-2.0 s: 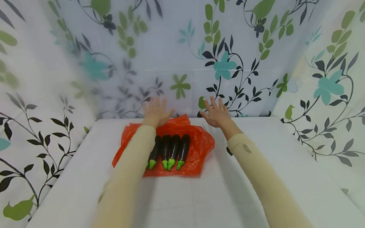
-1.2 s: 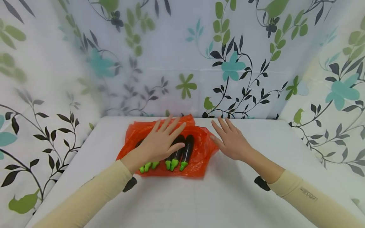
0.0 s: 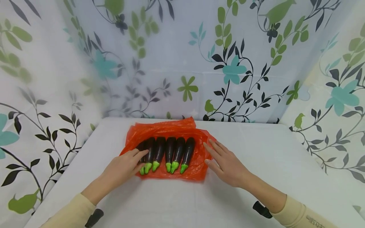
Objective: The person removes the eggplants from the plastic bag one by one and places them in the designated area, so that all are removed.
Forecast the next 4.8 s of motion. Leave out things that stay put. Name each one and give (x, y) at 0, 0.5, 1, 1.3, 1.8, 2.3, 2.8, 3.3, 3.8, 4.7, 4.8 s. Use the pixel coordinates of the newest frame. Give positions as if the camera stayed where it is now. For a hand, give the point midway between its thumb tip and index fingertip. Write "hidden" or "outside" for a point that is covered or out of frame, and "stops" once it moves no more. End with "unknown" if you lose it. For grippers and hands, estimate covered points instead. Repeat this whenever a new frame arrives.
dark purple eggplant with green stem: (188, 154) (188, 154) (188, 154) (188, 154) (188, 154) (188, 154) (188, 154) (188, 153) (189, 153) (195, 155) (196, 154)
left hand: (144, 158) (130, 159) (126, 161) stops
right hand: (202, 152) (200, 155) (196, 156) (193, 156) (190, 149) (186, 148) (184, 150) (182, 153) (182, 152) (188, 153) (190, 153)

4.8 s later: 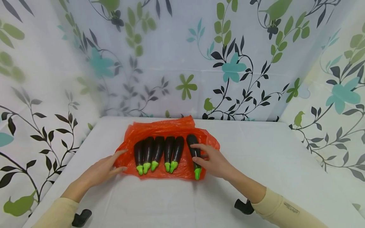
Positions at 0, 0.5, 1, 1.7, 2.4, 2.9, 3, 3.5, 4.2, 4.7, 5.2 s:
dark purple eggplant with green stem: (195, 155) (206, 143) (219, 133) (228, 129) (229, 131) (229, 132) (229, 132) (225, 135) (222, 138) stops
right hand: (189, 153) (202, 142) (215, 132) (224, 128) (225, 128) (225, 129) (224, 130) (220, 133) (218, 136) (218, 136) (222, 129)

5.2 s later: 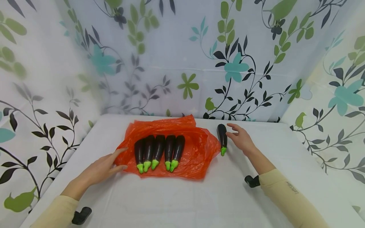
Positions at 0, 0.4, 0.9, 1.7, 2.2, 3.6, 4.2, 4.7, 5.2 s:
right hand: (224, 129) (219, 127) (207, 135) (192, 144) (186, 146) (176, 149) (174, 150) stops

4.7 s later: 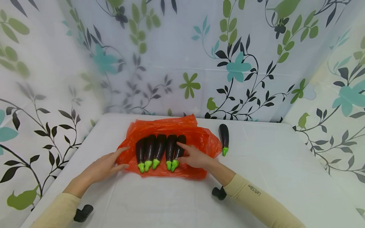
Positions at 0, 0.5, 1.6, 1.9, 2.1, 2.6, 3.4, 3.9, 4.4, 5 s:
dark purple eggplant with green stem: (179, 151) (179, 152) (185, 154) (190, 152) (195, 149) (211, 138) (225, 132) (231, 132) (235, 134) (234, 138)
right hand: (174, 151) (174, 152) (179, 152) (184, 150) (190, 146) (205, 135) (220, 129) (227, 129) (229, 131) (229, 134)

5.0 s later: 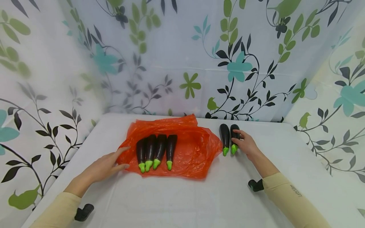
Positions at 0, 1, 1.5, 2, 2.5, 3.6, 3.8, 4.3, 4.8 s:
right hand: (230, 134) (229, 134) (232, 133) (234, 127) (227, 128) (207, 139) (204, 136) (196, 129) (182, 132)

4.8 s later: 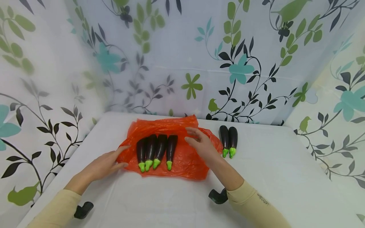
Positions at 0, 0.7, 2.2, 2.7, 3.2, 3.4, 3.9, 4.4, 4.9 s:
dark purple eggplant with green stem: (171, 151) (171, 151) (170, 152) (173, 152) (181, 153) (183, 155) (191, 157) (206, 150) (217, 144)
right hand: (182, 133) (169, 142) (163, 148) (166, 147) (174, 151) (177, 153) (185, 156) (202, 148) (213, 145)

